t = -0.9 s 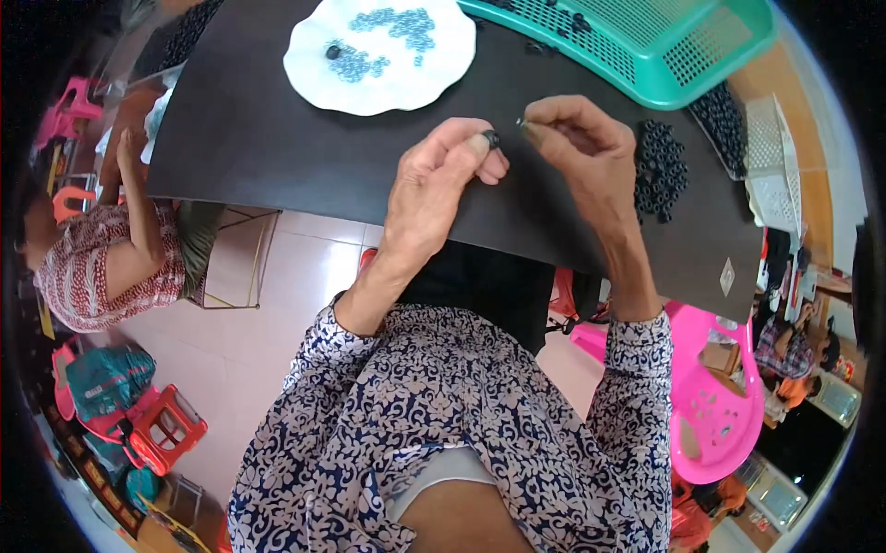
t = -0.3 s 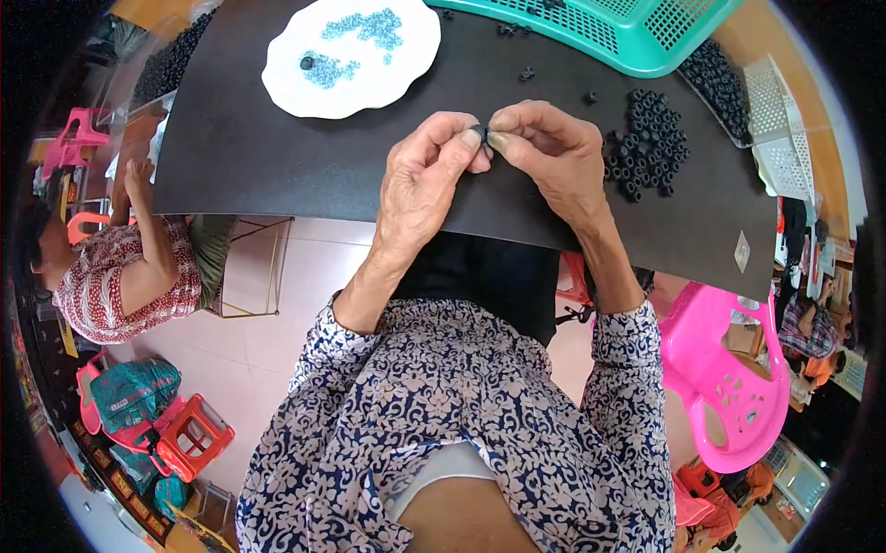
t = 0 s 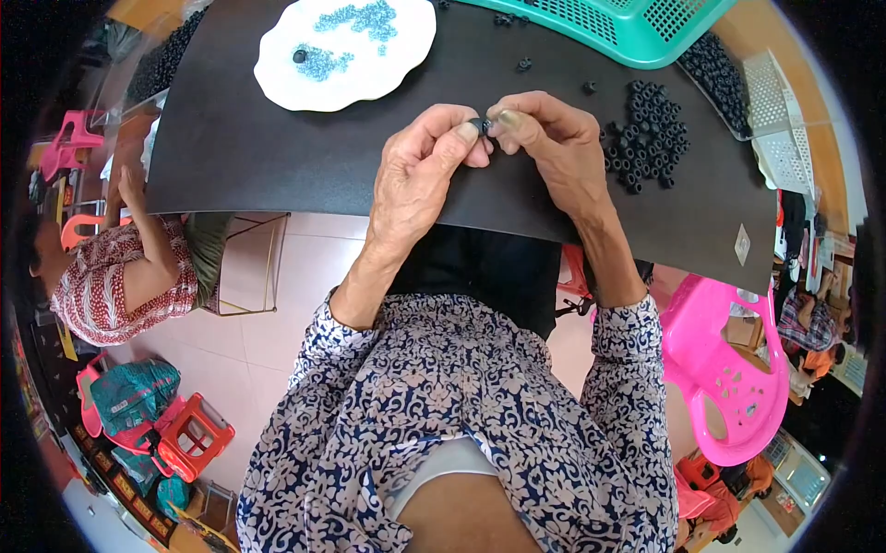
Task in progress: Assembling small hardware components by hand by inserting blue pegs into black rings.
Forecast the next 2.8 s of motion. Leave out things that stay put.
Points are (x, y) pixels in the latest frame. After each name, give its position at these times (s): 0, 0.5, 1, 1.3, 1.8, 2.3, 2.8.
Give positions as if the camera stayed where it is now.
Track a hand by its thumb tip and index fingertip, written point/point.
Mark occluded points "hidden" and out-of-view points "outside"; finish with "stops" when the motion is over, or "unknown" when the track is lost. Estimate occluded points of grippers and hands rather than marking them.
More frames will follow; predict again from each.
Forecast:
black ring: (479, 126) (470, 128) (467, 134) (466, 136) (473, 146) (469, 123) (490, 126)
small black plastic insert: (523, 65) (523, 65) (523, 65) (523, 65) (520, 70) (512, 107) (511, 135)
left hand: (468, 129)/(485, 125) (467, 133)/(479, 133) (462, 141)/(476, 138) (463, 143)/(476, 140) (470, 149)/(477, 149) (462, 127)/(475, 124) (484, 127)/(496, 125)
right hand: (499, 130)/(492, 114) (491, 142)/(485, 123) (487, 146)/(484, 137) (490, 147)/(486, 132) (539, 69)/(525, 54) (522, 112)/(507, 94) (519, 150)/(521, 131)

